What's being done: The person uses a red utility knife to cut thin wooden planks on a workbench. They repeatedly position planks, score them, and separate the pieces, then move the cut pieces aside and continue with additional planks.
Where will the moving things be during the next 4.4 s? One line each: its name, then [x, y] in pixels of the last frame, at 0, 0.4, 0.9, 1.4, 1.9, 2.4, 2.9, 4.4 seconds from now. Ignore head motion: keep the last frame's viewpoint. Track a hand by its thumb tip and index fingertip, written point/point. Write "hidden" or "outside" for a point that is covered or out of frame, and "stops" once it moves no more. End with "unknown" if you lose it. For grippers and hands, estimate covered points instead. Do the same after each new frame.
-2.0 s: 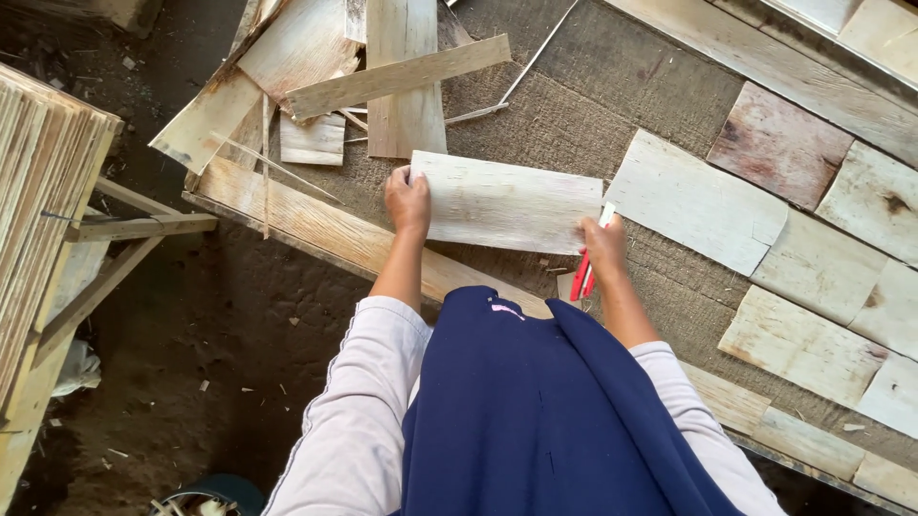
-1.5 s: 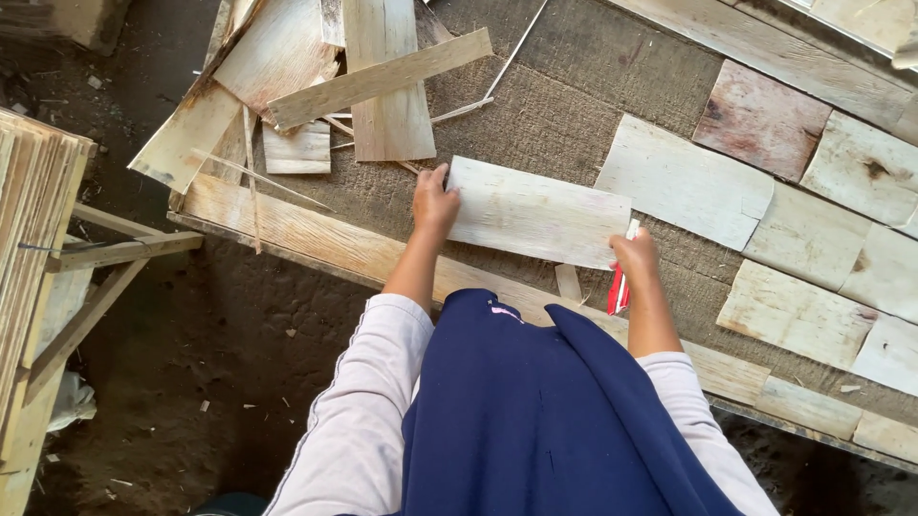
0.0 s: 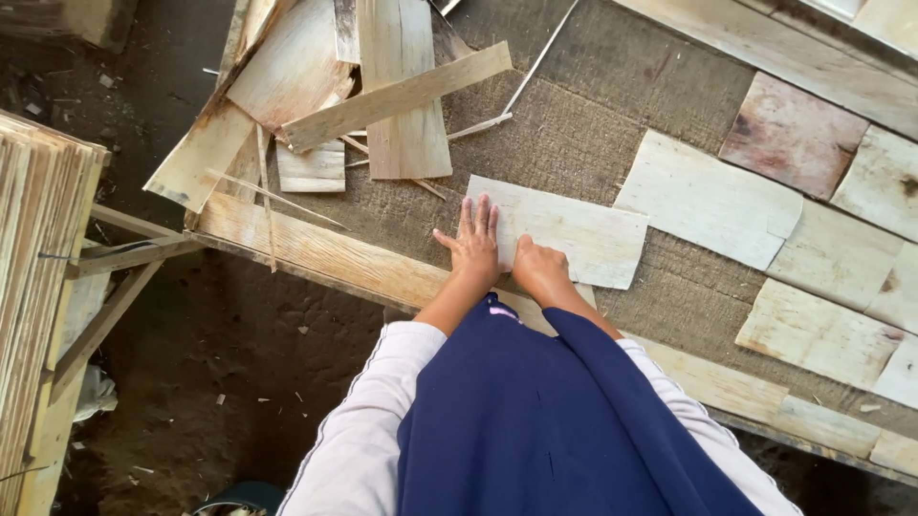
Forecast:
pale rectangular veneer sheet: [555, 232] [555, 235] [554, 236] [540, 198] [534, 198] [552, 185] [554, 203] [649, 273]
red utility knife: hidden [558, 258] [617, 306] hidden hidden hidden hidden [669, 279]
small rectangular wood chip: [585, 295] [585, 295] [585, 295] [585, 295] [585, 295] [585, 295] [582, 293] [494, 246]
left hand: [504, 271]/[494, 211] [507, 269]/[494, 211] [474, 213]/[459, 199] [452, 181]/[442, 176] [443, 188]/[434, 183] [449, 164]/[441, 158] [457, 173]/[450, 165] [575, 222]/[570, 214]
right hand: [524, 255]/[525, 256] [552, 271]/[556, 266] [624, 261]/[652, 254] [601, 276]/[608, 278] [573, 301]/[591, 279] [591, 299]/[601, 277] [574, 302]/[600, 284] [658, 296]/[668, 290]

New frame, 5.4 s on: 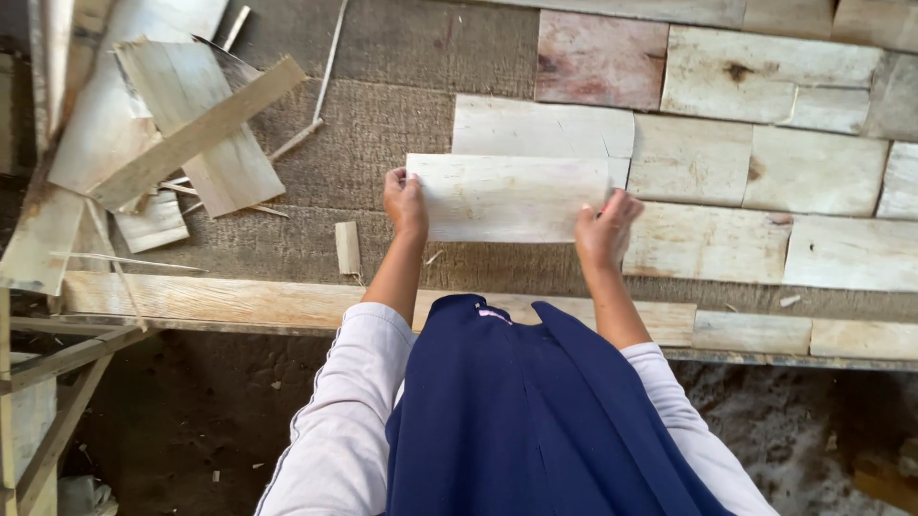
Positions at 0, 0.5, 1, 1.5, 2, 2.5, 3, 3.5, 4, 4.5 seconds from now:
pale rectangular veneer sheet: [509, 198] [473, 105] [449, 63] [447, 66] [447, 57] [434, 43] [429, 66] [445, 66] [444, 59] [445, 54]
red utility knife: [550, 185] [566, 160] [542, 103] [544, 97] [544, 72] [566, 14] [528, 99] [541, 97] [557, 95] [537, 70]
left hand: [412, 176]/[410, 170] [371, 118]/[348, 84] [364, 73]/[346, 33] [369, 67]/[352, 35] [354, 72]/[341, 41] [393, 27]/[390, 18] [413, 90]/[405, 94] [428, 91]/[426, 101] [429, 70]/[426, 96] [377, 54]/[349, 28]
right hand: [586, 210]/[610, 196] [558, 126]/[577, 118] [528, 76]/[542, 75] [528, 78]/[540, 79] [533, 47]/[547, 45] outside [510, 71]/[526, 62] [530, 79]/[540, 66] [549, 66]/[559, 62] [524, 71]/[541, 56]

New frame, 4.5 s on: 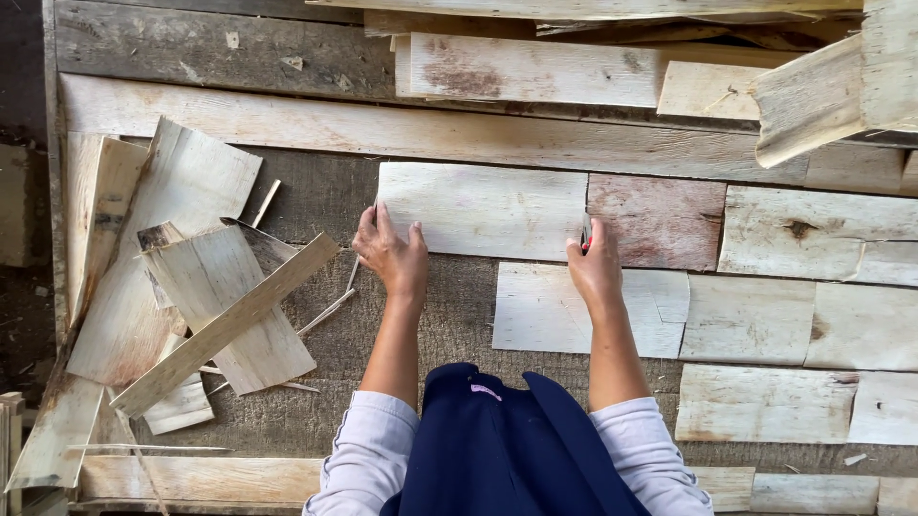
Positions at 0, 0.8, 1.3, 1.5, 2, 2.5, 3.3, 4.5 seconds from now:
pale rectangular veneer sheet: [482, 211] [484, 209] [485, 210] [485, 208] [484, 209] [449, 226] stops
red utility knife: [585, 241] [597, 261] [563, 234] [559, 235] [560, 233] hidden hidden [470, 400]
left hand: [413, 229]/[383, 206] [416, 227]/[381, 204] [475, 235]/[453, 196] [477, 236]/[454, 197] [477, 234]/[454, 196] [437, 273]/[420, 238] [262, 330]/[239, 309] [159, 337]/[108, 323]
right hand: [572, 245]/[589, 224] [589, 247]/[604, 229] [553, 241]/[563, 208] [543, 246]/[560, 208] [545, 244]/[562, 206] [486, 291]/[483, 253] [339, 342]/[342, 313] [269, 326]/[279, 289]

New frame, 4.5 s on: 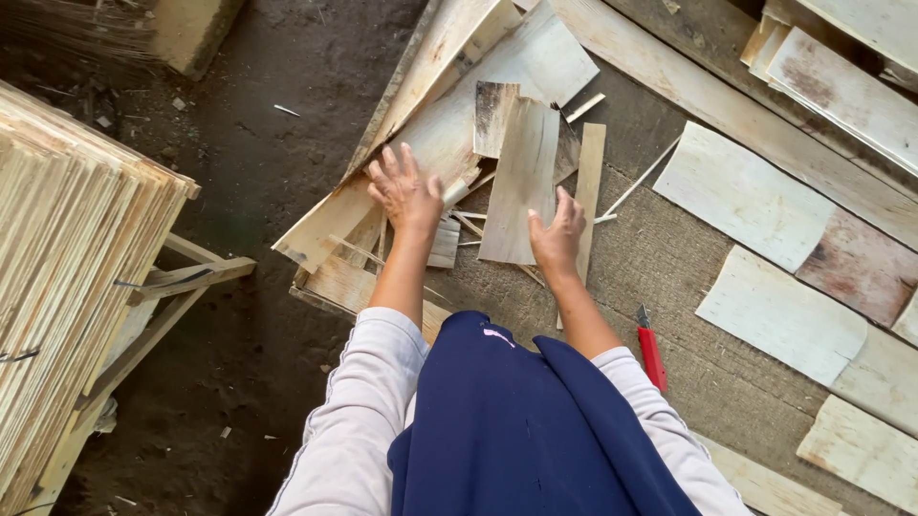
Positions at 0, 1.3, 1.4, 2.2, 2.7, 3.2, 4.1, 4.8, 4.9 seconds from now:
narrow flat tan wood strip: [587, 201] [587, 201] [587, 201] [587, 201] [587, 201] [575, 221] hidden [551, 107] [551, 107]
long curved veneer strip with dark edge: [394, 136] [428, 106] [443, 125] [498, 167] [469, 185] [435, 157] [561, 147] [586, 135] [599, 134]
long wide veneer plank with knot: [459, 122] [459, 122] [459, 122] [459, 122] [459, 122] [459, 122] [497, 100] [451, 56] [462, 61]
left hand: [435, 183]/[405, 151] [420, 120]/[409, 89] [430, 118]/[423, 92] [508, 206]/[502, 200] [465, 233]/[457, 217] [428, 216]/[428, 199] [453, 155]/[446, 154] [417, 92]/[407, 72] [413, 91]/[404, 66]
right hand: [531, 216]/[557, 188] [449, 208]/[464, 182] [461, 221]/[456, 205] [563, 284]/[564, 270] [508, 310]/[498, 321] [555, 258]/[581, 222] [535, 193]/[546, 187] [568, 155]/[600, 162] [579, 161]/[588, 156]

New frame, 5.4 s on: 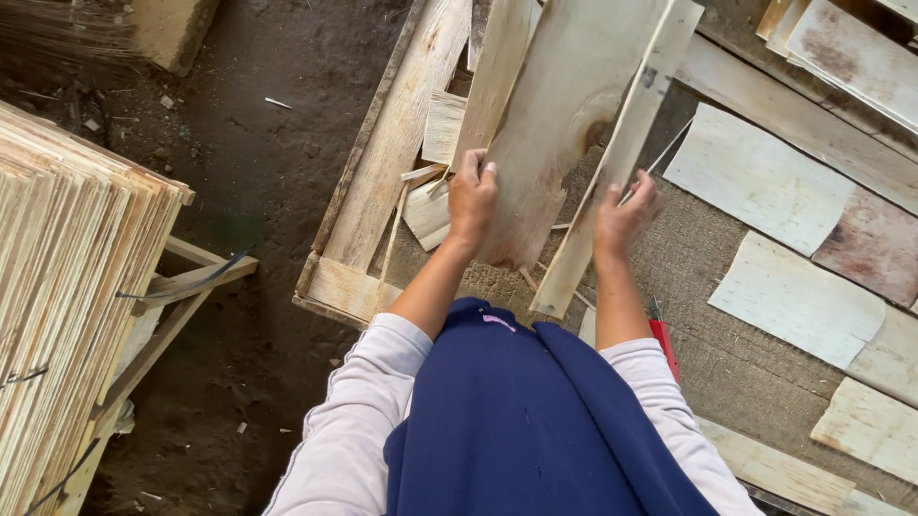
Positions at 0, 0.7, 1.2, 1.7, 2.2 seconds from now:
narrow flat tan wood strip: [551, 113] [552, 126] [586, 96] [558, 104] [577, 154]
long curved veneer strip with dark edge: [620, 158] [675, 45] stops
long wide veneer plank with knot: [559, 115] [626, 203] stops
left hand: [496, 170]/[494, 158] [538, 215]/[517, 195] [532, 190]/[532, 184] [507, 180]/[520, 192] [507, 224]/[525, 228]
right hand: [613, 189]/[636, 173] [644, 230]/[660, 224] [568, 207]/[563, 200] [516, 243]/[519, 237] [511, 245]/[516, 232]

